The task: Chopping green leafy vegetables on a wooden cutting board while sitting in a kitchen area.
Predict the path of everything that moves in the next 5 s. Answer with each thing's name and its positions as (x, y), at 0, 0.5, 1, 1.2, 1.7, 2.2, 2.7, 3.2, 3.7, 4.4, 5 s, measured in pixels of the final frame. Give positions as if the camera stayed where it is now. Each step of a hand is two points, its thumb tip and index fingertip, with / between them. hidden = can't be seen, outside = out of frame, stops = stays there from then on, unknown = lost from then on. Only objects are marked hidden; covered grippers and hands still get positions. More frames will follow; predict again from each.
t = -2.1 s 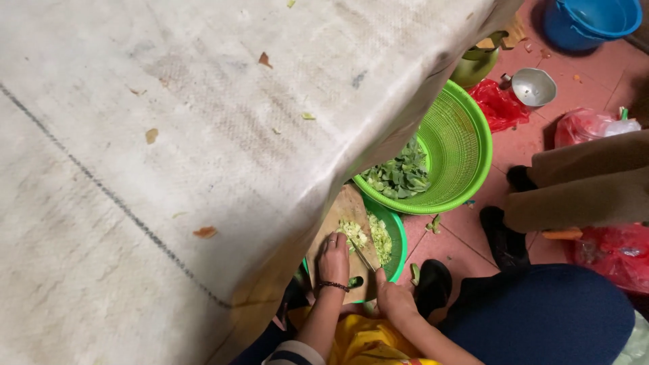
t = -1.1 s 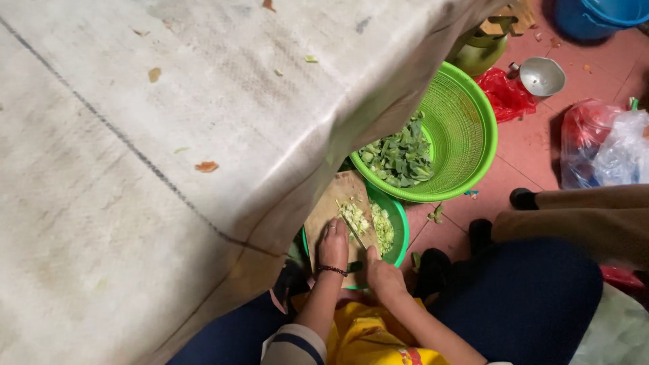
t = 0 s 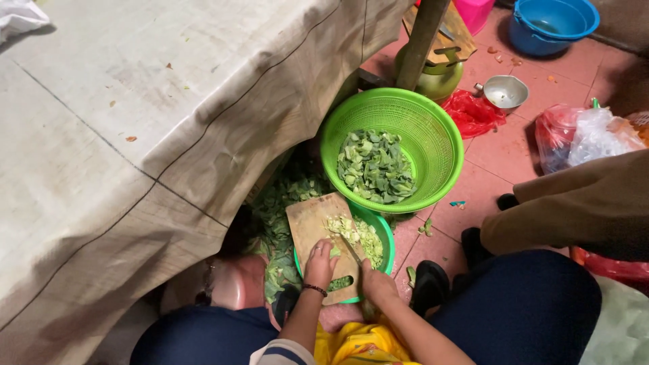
kitchen knife: (353, 252) (354, 254) (353, 253) (354, 253) (357, 250) (353, 252) (355, 254) (350, 246) (361, 257) (362, 257) (367, 255)
pale green vegetable stalk: (334, 249) (338, 248) (339, 243) (342, 247) (342, 245) (339, 244) (338, 245) (336, 241) (342, 240) (345, 240) (348, 238)
left hand: (339, 258)/(333, 245) (342, 251)/(338, 242) (342, 249)/(341, 246) (346, 254)/(341, 247) (347, 251)/(342, 245) (345, 250)/(341, 246) (343, 249)/(339, 245) (340, 249)/(340, 245) (345, 247)/(344, 246) stops
right hand: (368, 275)/(368, 269) (369, 276)/(369, 271) (369, 276)/(369, 271) (370, 277)/(369, 270) (369, 277)/(369, 271) (369, 279)/(367, 270) (373, 279)/(371, 272) (366, 269)/(365, 265) (380, 283)/(376, 271) (381, 288)/(381, 273) (379, 293)/(381, 272)

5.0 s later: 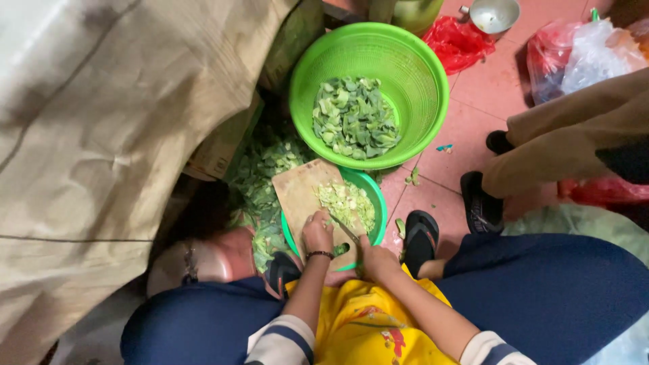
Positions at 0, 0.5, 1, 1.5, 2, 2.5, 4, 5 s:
kitchen knife: (349, 230) (353, 227) (355, 230) (355, 240) (354, 240) (348, 241) (353, 204) (401, 212)
wooden cutting board: (316, 213) (316, 213) (316, 213) (316, 213) (316, 213) (316, 213) (297, 235) (348, 216)
pale green vegetable stalk: (327, 214) (334, 214) (335, 217) (337, 226) (333, 227) (329, 225) hidden hidden
left hand: (331, 230)/(327, 222) (335, 220)/(333, 219) (337, 222)/(335, 222) (334, 227)/(334, 228) (331, 228)/(332, 229) (328, 228)/(329, 227) (276, 224)/(261, 212) (330, 200)/(320, 183)
right hand: (364, 268)/(365, 247) (370, 252)/(367, 243) (366, 264)/(370, 243) (367, 262)/(366, 253) (368, 266)/(367, 254) (364, 267)/(364, 254) (366, 230)/(366, 223) (406, 232)/(408, 232)

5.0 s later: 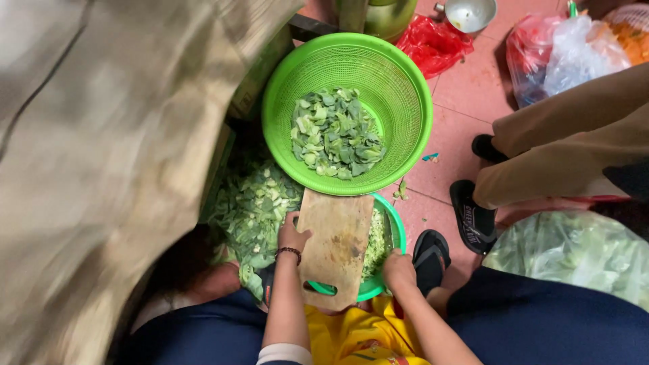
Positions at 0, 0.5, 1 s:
left hand: (312, 232)/(299, 215) (311, 237)/(302, 215) (291, 208)/(275, 191)
right hand: (395, 259)/(398, 256) (389, 272)/(392, 267) (394, 266)/(396, 264)

